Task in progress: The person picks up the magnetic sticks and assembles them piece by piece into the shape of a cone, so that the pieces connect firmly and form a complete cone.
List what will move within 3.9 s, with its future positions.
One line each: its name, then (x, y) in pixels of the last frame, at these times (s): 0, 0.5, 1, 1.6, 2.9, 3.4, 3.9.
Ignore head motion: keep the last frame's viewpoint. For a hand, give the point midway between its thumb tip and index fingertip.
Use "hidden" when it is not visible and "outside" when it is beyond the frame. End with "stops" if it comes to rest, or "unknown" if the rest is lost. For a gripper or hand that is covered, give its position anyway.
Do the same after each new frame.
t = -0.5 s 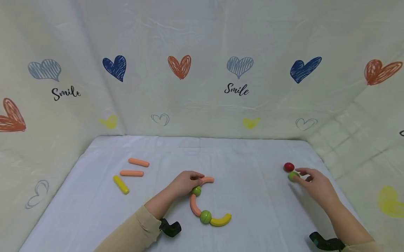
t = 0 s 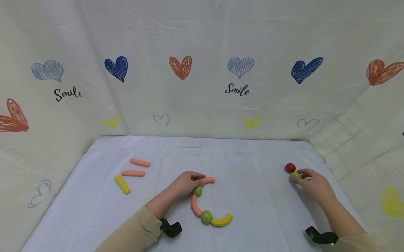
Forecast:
green magnetic ball: (295, 177) (299, 182) (300, 184) (285, 182) (229, 183) (221, 183) (220, 181)
right hand: (301, 176) (304, 178) (305, 182) (288, 182) (232, 184) (223, 185) (222, 184)

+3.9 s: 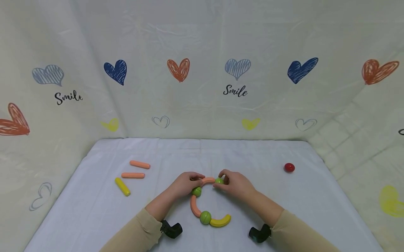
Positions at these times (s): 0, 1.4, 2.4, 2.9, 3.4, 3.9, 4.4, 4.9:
green magnetic ball: (220, 182) (219, 182) (218, 183) (218, 183) (215, 181) (211, 180) (209, 180) (208, 180)
assembly of curved magnetic sticks and green balls: (194, 206) (195, 206) (195, 207) (194, 207) (197, 209) (203, 211) (208, 211) (209, 211)
left hand: (210, 181) (210, 180) (210, 181) (209, 181) (206, 183) (204, 185) stops
right hand: (222, 185) (228, 183) (232, 218) (231, 221) (233, 210) (233, 197) (231, 191) (233, 187)

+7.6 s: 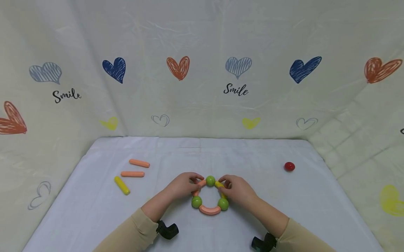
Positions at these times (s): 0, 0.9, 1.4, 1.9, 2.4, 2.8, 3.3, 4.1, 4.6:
left hand: (208, 185) (206, 185) (205, 186) (206, 185) (197, 181) (170, 179) (141, 180) (127, 190) (129, 193)

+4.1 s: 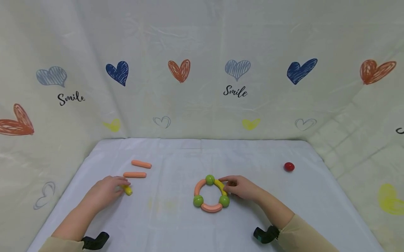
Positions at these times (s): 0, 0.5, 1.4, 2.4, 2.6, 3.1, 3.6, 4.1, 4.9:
straight yellow magnetic stick: (126, 188) (125, 189) (139, 181) (177, 171) (185, 171) (203, 169) (211, 170) stops
left hand: (130, 191) (132, 193) (147, 181) (185, 169) (193, 168) (210, 166) (217, 169) (218, 169) (209, 166)

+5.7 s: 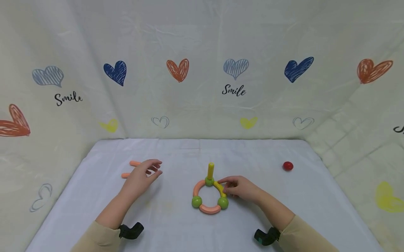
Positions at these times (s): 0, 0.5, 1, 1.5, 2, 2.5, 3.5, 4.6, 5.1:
straight pink magnetic stick: (128, 175) (128, 175) (128, 175) (137, 175) (137, 175) (138, 175) (164, 173) (196, 189) (197, 191)
left hand: (167, 168) (151, 172) (150, 173) (151, 174) (150, 175) (149, 177) (172, 175) (204, 188) (205, 190)

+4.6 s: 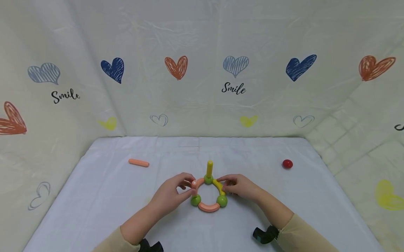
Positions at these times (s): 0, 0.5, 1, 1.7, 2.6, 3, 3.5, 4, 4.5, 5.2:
green magnetic ball: (208, 180) (208, 180) (208, 180) (208, 180) (211, 179) (213, 179) (215, 179) stops
assembly of curved magnetic sticks and green balls: (209, 209) (209, 209) (209, 209) (209, 209) (204, 207) (201, 203) (198, 199) (198, 200) (195, 195) (195, 194)
straight yellow magnetic stick: (210, 169) (210, 169) (210, 169) (210, 169) (213, 169) (216, 169) (218, 169) (218, 169) (221, 170) (221, 171)
straight pink magnetic stick: (194, 188) (195, 190) (196, 191) (196, 191) (194, 186) (194, 181) (194, 176) (193, 176) (196, 172) (197, 171)
left hand: (202, 188) (203, 189) (197, 189) (197, 204) (196, 197) (196, 192) (195, 188) (198, 196) (197, 190) (197, 187)

